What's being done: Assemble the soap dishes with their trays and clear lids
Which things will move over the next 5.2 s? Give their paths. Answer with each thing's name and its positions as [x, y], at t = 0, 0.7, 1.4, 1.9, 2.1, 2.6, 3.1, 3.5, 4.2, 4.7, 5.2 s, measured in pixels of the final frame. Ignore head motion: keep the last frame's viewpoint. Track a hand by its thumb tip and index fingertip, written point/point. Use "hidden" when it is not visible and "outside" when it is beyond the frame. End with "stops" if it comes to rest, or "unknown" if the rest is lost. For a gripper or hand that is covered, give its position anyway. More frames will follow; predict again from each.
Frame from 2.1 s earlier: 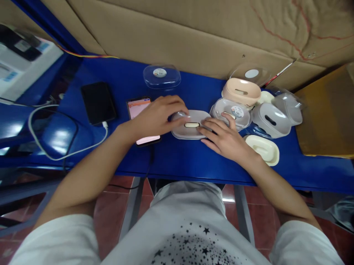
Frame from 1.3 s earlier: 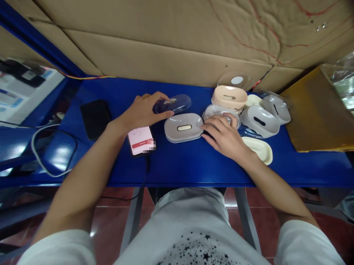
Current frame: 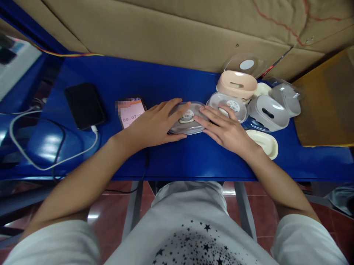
clear soap dish lid: [188, 117] [187, 115] [190, 117] [191, 117] [187, 112] [165, 82] stops
grey slotted soap dish: [188, 122] [188, 120] [190, 121] [191, 121] [187, 116] [166, 88] stops
cream drip tray: [187, 121] [187, 119] [189, 121] [190, 120] [187, 116] [167, 89] stops
cream drip tray: [263, 144] [263, 144] [263, 144] [263, 144] [263, 144] [245, 142] [191, 132] [187, 127] [205, 144] stops
clear soap dish lid: [257, 125] [257, 125] [257, 125] [257, 125] [257, 125] [257, 125] [257, 126] [256, 126] [244, 143] [208, 141] [206, 142]
left hand: [185, 135]/[190, 105] [188, 136]/[190, 102] [187, 136]/[193, 105] [186, 133]/[191, 107] [184, 127]/[186, 98] [188, 127]/[197, 111] [187, 147]/[198, 138] [184, 143]/[192, 139] [189, 152]/[206, 131] [192, 156]/[210, 124] [191, 156]/[209, 127]
right hand: [206, 129]/[192, 118] [210, 126]/[192, 116] [206, 131]/[193, 118] [206, 132]/[193, 119] [207, 131]/[197, 115] [232, 147]/[230, 145] [249, 126]/[245, 127] [253, 142]/[250, 129] [239, 155]/[244, 136] [210, 160]/[203, 142] [208, 162]/[202, 142]

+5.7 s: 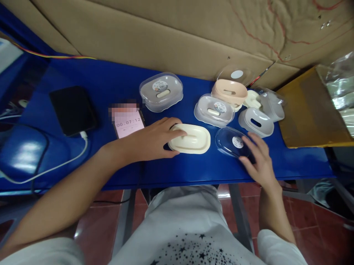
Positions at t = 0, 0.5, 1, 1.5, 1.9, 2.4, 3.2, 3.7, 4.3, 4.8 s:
cream drip tray: [189, 139] [197, 123] [198, 132] [190, 137] [192, 144] [194, 144] [198, 147] [195, 142] [180, 116] [180, 111]
grey slotted soap dish: [256, 122] [247, 132] [201, 155] [233, 160] [232, 153] [196, 144] [201, 148] [197, 143] [182, 115] [181, 111]
clear soap dish lid: [235, 143] [244, 142] [244, 142] [244, 142] [244, 142] [244, 142] [203, 145] [199, 140] [183, 112] [182, 107]
peach slotted soap dish: [230, 92] [230, 92] [230, 92] [230, 92] [230, 92] [230, 92] [230, 92] [230, 92] [234, 98] [241, 109]
left hand: [177, 150]/[186, 137] [183, 139]/[188, 121] [187, 146]/[190, 131] [178, 149]/[186, 129] [178, 153]/[193, 127] [184, 161]/[198, 127] [191, 165]/[201, 120] [186, 155]/[196, 124] [174, 128]/[175, 100] [174, 122]/[176, 97]
right hand: [241, 153]/[245, 135] [243, 151]/[243, 143] [213, 167]/[209, 164] [243, 173]/[238, 171] [233, 167]/[233, 162] [198, 160]/[186, 153] [202, 164]/[201, 139] [223, 146]/[220, 121] [235, 112]/[236, 103] [236, 124]/[238, 117]

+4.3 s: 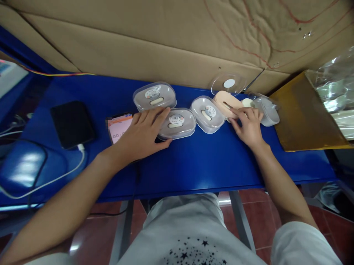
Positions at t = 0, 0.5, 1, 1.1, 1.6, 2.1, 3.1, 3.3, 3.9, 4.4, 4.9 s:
cream drip tray: [175, 125] [174, 121] [167, 119] stops
grey slotted soap dish: [176, 124] [175, 120] [165, 119] stops
clear soap dish lid: [177, 121] [176, 117] [166, 115] stops
peach slotted soap dish: [228, 105] [235, 115] [226, 153] [216, 158] [195, 153] [194, 152] [194, 157] [196, 148] [201, 129] stops
cream drip tray: hidden hidden [225, 153] [215, 157] [195, 152] [194, 153] [193, 157] [195, 147] [200, 130] stops
clear soap dish lid: [228, 85] [228, 85] [228, 85] [228, 85] [228, 85] [220, 104] [198, 155] [198, 146] [203, 126] stops
cream drip tray: [249, 105] [249, 105] [249, 105] [249, 105] [249, 105] [249, 105] [249, 105] [249, 105] [248, 116] [223, 160] [223, 160]
grey slotted soap dish: [268, 112] [268, 112] [268, 112] [268, 112] [268, 112] [268, 112] [268, 112] [268, 112] [268, 112] [265, 119] [236, 151]
left hand: [170, 136]/[170, 109] [169, 131]/[170, 107] [189, 166]/[203, 155] [189, 165]/[202, 152] [184, 166]/[190, 153] [184, 168]/[193, 136] [185, 172]/[203, 142] [186, 161]/[196, 137] [186, 156]/[190, 152] [190, 169]/[200, 160] [189, 173]/[204, 160]
right hand: [230, 118]/[231, 110] [231, 130]/[233, 123] [217, 168]/[218, 158] [211, 175]/[208, 165] [230, 92]/[239, 73] unknown

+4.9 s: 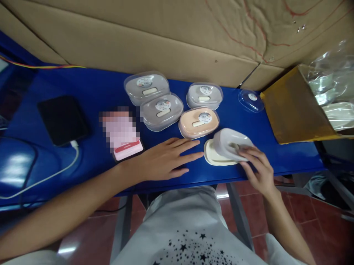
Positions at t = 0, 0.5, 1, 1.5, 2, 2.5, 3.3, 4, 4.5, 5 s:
cream drip tray: [163, 113] [163, 113] [163, 113] [163, 113] [163, 113] [163, 113] [163, 113] [163, 113] [172, 115] [182, 122]
grey slotted soap dish: [162, 113] [162, 113] [162, 113] [162, 113] [162, 113] [162, 113] [162, 113] [162, 113] [172, 115] [181, 121]
clear soap dish lid: [162, 109] [162, 109] [162, 109] [162, 109] [162, 109] [162, 109] [162, 109] [169, 107] [166, 100] [167, 100]
peach slotted soap dish: [199, 124] [199, 124] [199, 124] [199, 124] [199, 124] [199, 124] [199, 122] [206, 137] [202, 138] [222, 114]
cream drip tray: [197, 124] [197, 124] [197, 124] [197, 124] [197, 124] [197, 124] [197, 124] [202, 145] stops
clear soap dish lid: [200, 121] [200, 121] [200, 121] [200, 121] [200, 121] [200, 121] [198, 120] [213, 122] [214, 117] [214, 117]
cream drip tray: [218, 153] [206, 156] [201, 153] [201, 158] [201, 159] [201, 162] [232, 138] [259, 118] stops
grey slotted soap dish: [233, 144] [206, 156] [200, 153] [201, 160] [201, 161] [201, 163] [233, 141] [263, 117] stops
clear soap dish lid: [251, 100] [251, 100] [251, 121] [201, 158] [200, 158] [200, 160] [234, 138] [265, 114] stops
left hand: [188, 167]/[202, 154] [189, 172]/[196, 159] [187, 165]/[194, 154] [187, 171]/[203, 141] [188, 174]/[204, 145] [189, 172]/[205, 147] [185, 149]/[193, 137] [167, 117]/[167, 104] [172, 130]/[173, 120] [175, 134]/[181, 128]
right hand: [241, 161]/[239, 151] [234, 150]/[228, 136] [243, 132]/[251, 116] [203, 175]/[195, 157] [203, 178]/[196, 161] [202, 179]/[196, 163] [234, 153]/[234, 138] [217, 133]/[215, 119] [199, 154]/[192, 144] [229, 125]/[222, 114]

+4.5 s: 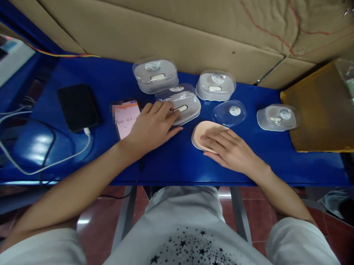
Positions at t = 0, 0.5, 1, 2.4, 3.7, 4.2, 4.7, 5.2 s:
clear soap dish lid: [155, 71] [155, 71] [155, 71] [148, 73] [147, 71] [138, 72] [129, 73] [129, 73]
grey slotted soap dish: [157, 77] [157, 77] [157, 77] [157, 77] [160, 78] [147, 71] [148, 72] [149, 77]
clear soap dish lid: [216, 82] [216, 82] [216, 82] [231, 80] hidden [247, 90] stops
grey slotted soap dish: [216, 88] [216, 88] [216, 88] [216, 88] [245, 94] [258, 95] stops
cream drip tray: [180, 110] [190, 118] [192, 116] [201, 134] [201, 134] [201, 134] [201, 134] [210, 145]
grey slotted soap dish: [180, 110] [189, 117] [191, 118] [187, 113] [187, 113] [187, 113] [188, 121] [195, 120]
clear soap dish lid: [175, 94] [177, 94] [177, 94] [177, 94] [177, 94] [198, 96] [217, 96] [217, 96]
peach slotted soap dish: [210, 137] [235, 113] [252, 122] stops
cream drip tray: [209, 143] [209, 143] [208, 147] [219, 158] [219, 158] [219, 158] [219, 158] [222, 160]
left hand: [179, 125]/[181, 116] [182, 130]/[188, 125] [183, 123]/[188, 120] [149, 76]/[147, 67] [161, 87]/[158, 82] [152, 79]/[147, 74] [149, 81]/[147, 76] [188, 130]/[194, 119]
right hand: [205, 153]/[198, 142] [241, 126]/[235, 113] [211, 142]/[204, 129] [230, 89]/[227, 77] [233, 97]/[227, 84] [202, 109]/[197, 101] [198, 142]/[188, 131] [219, 175]/[218, 158]

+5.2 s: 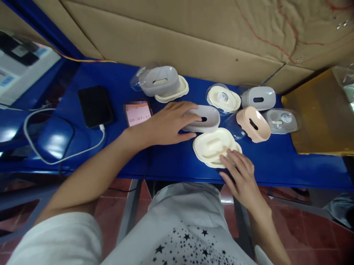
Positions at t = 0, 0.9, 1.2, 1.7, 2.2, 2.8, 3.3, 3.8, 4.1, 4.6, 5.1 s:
clear soap dish lid: [143, 79] [143, 79] [143, 79] [143, 79] [143, 79] [147, 76] [195, 81] [201, 119] [200, 120] stops
cream drip tray: [213, 145] [204, 145] [201, 126] [202, 128] [202, 127] [200, 126] stops
grey slotted soap dish: [200, 119] [202, 131] [199, 124] stops
cream drip tray: [226, 157] [252, 154] stops
left hand: [193, 129]/[199, 119] [196, 152]/[204, 142] [185, 135]/[196, 123] [188, 137]/[195, 128] [190, 139]/[194, 130] [159, 89]/[147, 68] [176, 103]/[177, 89] [190, 135]/[196, 127] [190, 135]/[197, 127] [191, 136]/[199, 127] [192, 138]/[204, 118]
right hand: [222, 173]/[222, 156] [220, 153]/[214, 134] [213, 136]/[201, 132] [212, 140]/[202, 134] [208, 138]/[207, 137] [207, 142]/[201, 137] [210, 135]/[210, 116] [212, 137]/[204, 117] [213, 137]/[205, 118] [213, 139]/[207, 119] [212, 136]/[205, 116]

